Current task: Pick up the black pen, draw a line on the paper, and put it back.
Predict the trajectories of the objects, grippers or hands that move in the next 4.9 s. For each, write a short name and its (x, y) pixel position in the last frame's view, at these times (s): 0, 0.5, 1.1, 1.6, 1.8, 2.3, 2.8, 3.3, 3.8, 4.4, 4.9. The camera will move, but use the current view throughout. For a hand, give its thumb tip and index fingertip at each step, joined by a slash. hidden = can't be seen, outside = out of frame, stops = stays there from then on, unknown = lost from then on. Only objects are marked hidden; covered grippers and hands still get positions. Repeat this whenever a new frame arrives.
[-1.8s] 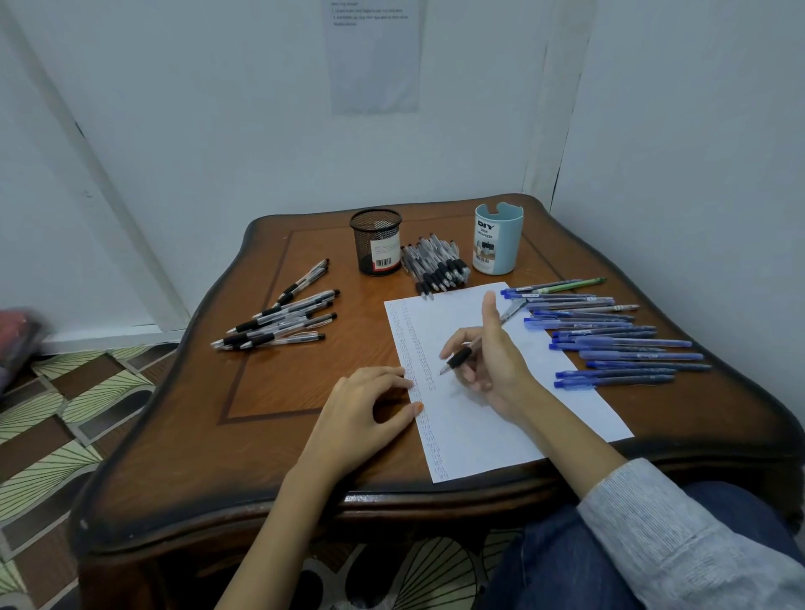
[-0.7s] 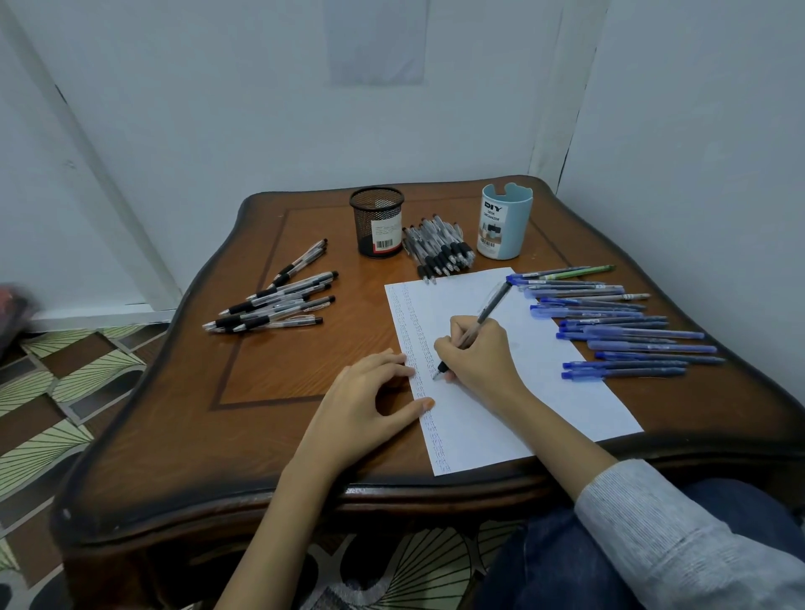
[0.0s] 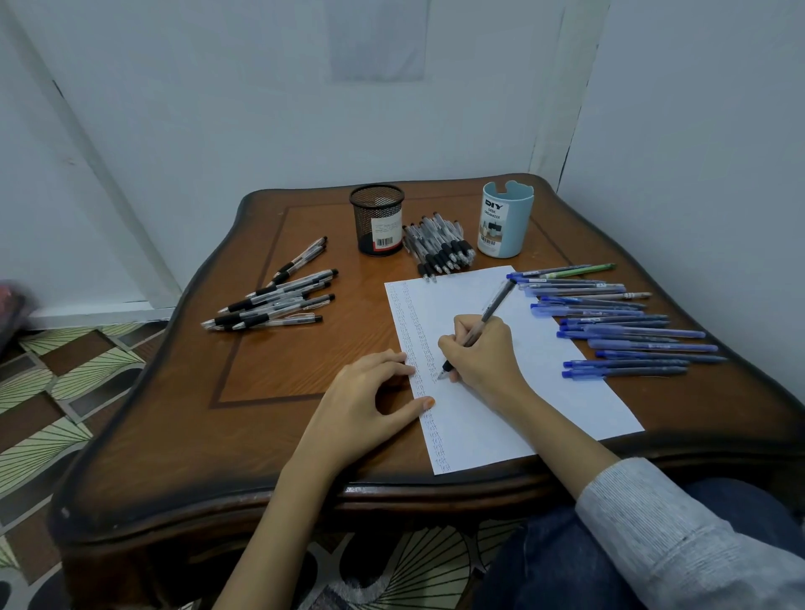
black-grip clear pen: (478, 327) (479, 325) (480, 324) (467, 320) (465, 322) (459, 254) (463, 240) (460, 242) hidden hidden hidden
black-grip clear pen: (282, 322) (282, 322) (282, 322) (282, 322) (282, 322) (282, 322) (282, 322) (282, 322) (282, 322) (268, 322) (387, 277)
left hand: (431, 400)/(418, 364) (431, 402)/(420, 365) (433, 401)/(420, 366) (434, 402)/(422, 369) (427, 392)/(420, 365) (421, 361)/(410, 330) (421, 360)/(410, 325) (424, 361)/(411, 328) (336, 332)/(337, 316) (301, 359)/(283, 339) (285, 353)/(290, 346)
right hand: (444, 338)/(460, 350) (445, 337)/(460, 349) (472, 290)/(456, 305) (455, 301)/(447, 308) (461, 306)/(444, 302) (455, 255)/(458, 247) (463, 227)/(461, 233) (466, 227)/(460, 227) (384, 278)/(370, 281) (305, 313)/(308, 312) (391, 218)/(373, 230)

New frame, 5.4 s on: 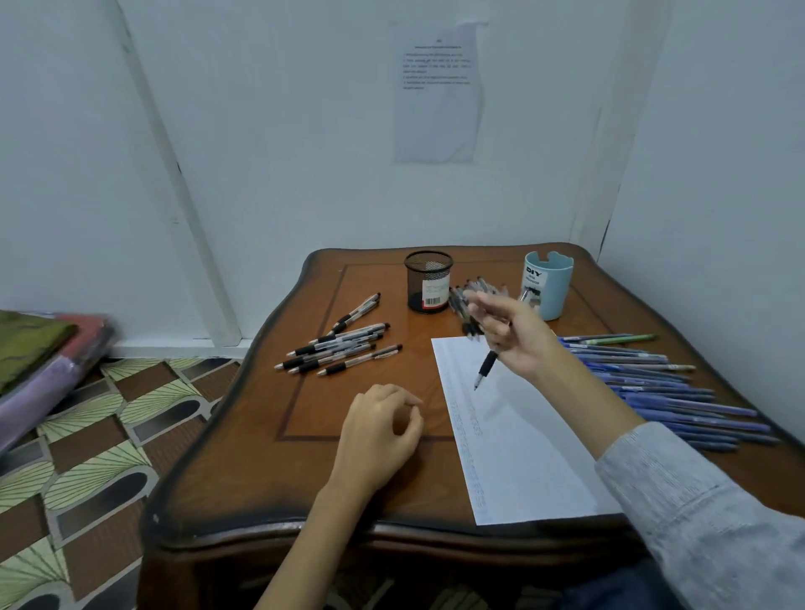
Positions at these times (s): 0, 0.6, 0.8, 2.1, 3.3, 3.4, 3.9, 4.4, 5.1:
black-grip clear pen: (496, 348) (530, 369) (521, 382) (522, 387) (516, 387) (511, 394) (510, 386) (488, 375) (503, 304)
left hand: (420, 408)/(425, 404) (478, 449)/(467, 405) (478, 449)/(467, 405) (480, 449)/(467, 404) (477, 449)/(469, 403) (477, 449)/(469, 405) (482, 448)/(469, 404) (473, 427)/(469, 405) (474, 398)/(464, 371)
right hand: (481, 296)/(462, 302) (486, 356)/(496, 386) (469, 381)/(491, 404) (489, 398)/(504, 409) (514, 361)/(486, 369) (513, 368)/(487, 363) (500, 368)/(485, 376) (491, 372)/(487, 359) (502, 292)/(498, 294)

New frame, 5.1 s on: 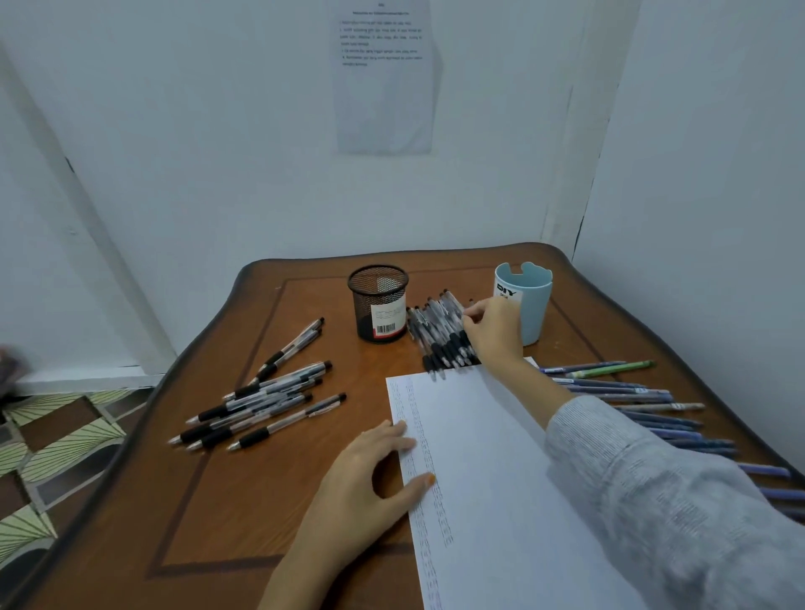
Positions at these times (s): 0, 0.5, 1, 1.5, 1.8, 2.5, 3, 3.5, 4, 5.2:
black-grip clear pen: (288, 423) (288, 423) (287, 422) (399, 372) (452, 414) (503, 466) (505, 490) (499, 486) (503, 485) (519, 474)
left hand: (435, 479)/(423, 434) (392, 458)/(395, 439) (333, 484)/(328, 445) (332, 484)/(327, 445) (336, 493)/(336, 483) (421, 540)/(423, 488) (416, 526)/(423, 485) (421, 531)/(423, 485) stops
right hand: (468, 314)/(464, 317) (409, 335)/(406, 334) (330, 402)/(329, 393) (412, 312)/(399, 315) (449, 326)/(429, 336) (462, 424)/(448, 461) (445, 473)/(476, 513) (453, 483)/(476, 514) (455, 489)/(476, 513) (470, 444)/(478, 476)

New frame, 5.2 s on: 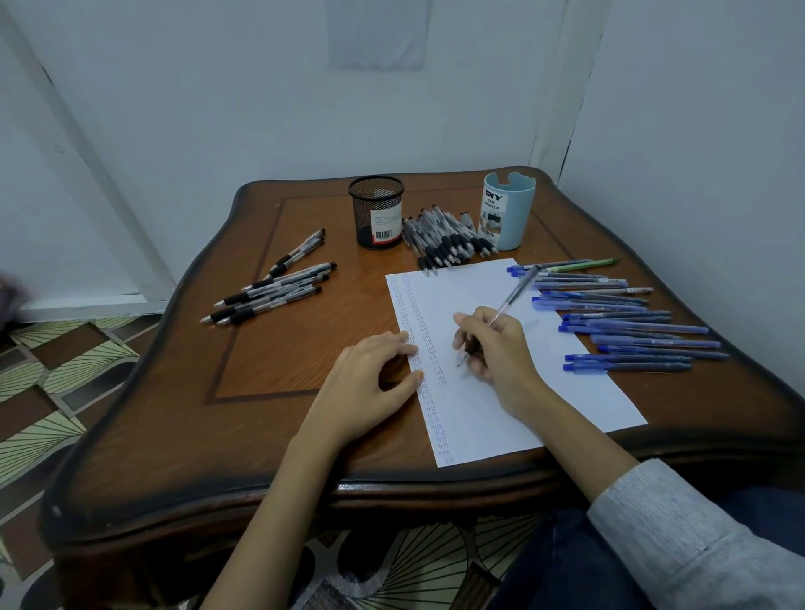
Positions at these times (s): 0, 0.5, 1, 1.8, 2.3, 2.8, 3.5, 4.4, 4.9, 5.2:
black-grip clear pen: (497, 317) (476, 341) (473, 347) (474, 238) (474, 234) hidden hidden hidden hidden hidden
black-grip clear pen: (288, 278) (288, 278) (288, 278) (288, 278) (288, 278) (288, 278) (290, 266) (462, 267) (498, 300) (490, 328)
left hand: (420, 370)/(420, 342) (417, 366)/(416, 335) (403, 352)/(411, 333) (416, 344)/(410, 312) (417, 345)/(410, 312) (418, 344)/(409, 311) (416, 342)/(406, 310) (421, 352)/(410, 320) (434, 388)/(419, 322) (431, 382)/(419, 321)
right hand: (459, 308)/(465, 330) (459, 310)/(454, 298) (456, 306)/(456, 308) (469, 240)/(471, 223) (464, 224)/(462, 234) (371, 244)/(365, 241) (336, 243)/(332, 243) (439, 214)/(422, 227) (448, 290)/(448, 314) (431, 316)/(457, 348)

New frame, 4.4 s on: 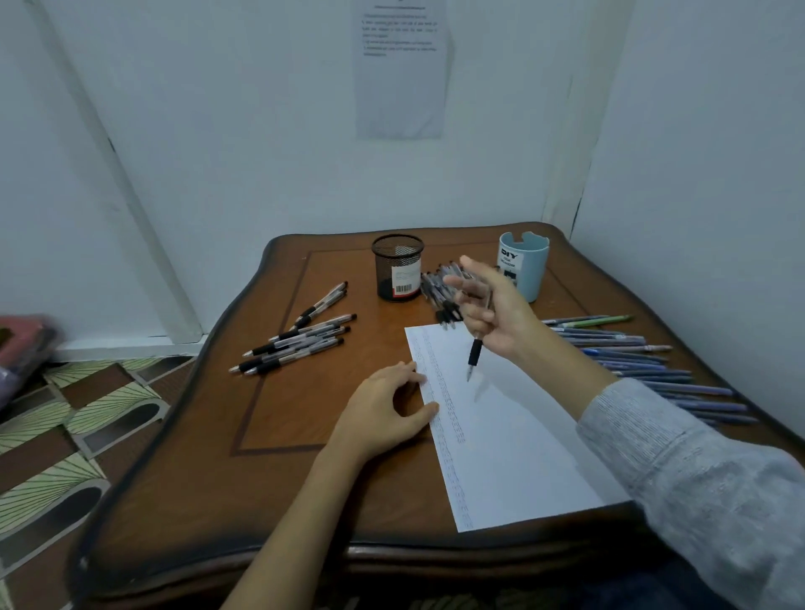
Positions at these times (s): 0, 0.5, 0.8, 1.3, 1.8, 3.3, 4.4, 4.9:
black-grip clear pen: (481, 327) (516, 361) (509, 388) (510, 397) (513, 396) (520, 387) (473, 385) (494, 284)
left hand: (440, 408)/(430, 375) (454, 447)/(438, 377) (451, 441)/(438, 376) (445, 427)/(436, 374) (446, 427)/(436, 374) (446, 426)/(436, 375) (438, 411)/(430, 372) (445, 407)/(431, 362)
right hand: (458, 276)/(442, 287) (467, 349)/(467, 371) (451, 374)/(476, 406) (471, 399)/(483, 421) (470, 403)/(483, 423) (498, 352)/(483, 363) (462, 366)/(455, 350) (492, 286)/(496, 283)

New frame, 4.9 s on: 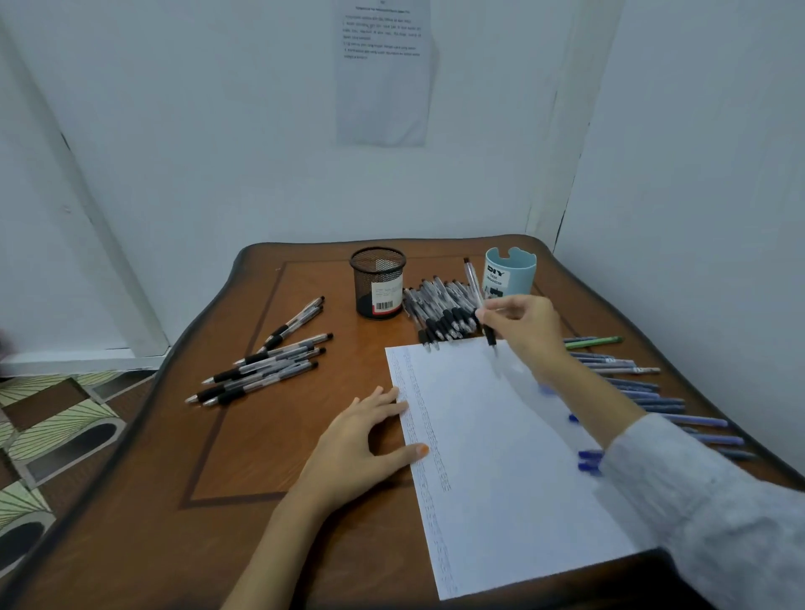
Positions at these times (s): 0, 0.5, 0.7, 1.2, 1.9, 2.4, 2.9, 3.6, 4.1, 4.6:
black-grip clear pen: (284, 350) (284, 350) (284, 350) (284, 350) (361, 304) (474, 334) (497, 364) (501, 432) stops
right hand: (478, 306)/(482, 303) (462, 290)/(464, 306) (450, 279)/(444, 285) (335, 332)/(327, 321) (392, 269)/(388, 273) (464, 268)/(437, 278) (486, 333)/(445, 350) (437, 428)/(464, 458) (449, 444)/(470, 464) (448, 446)/(469, 465)

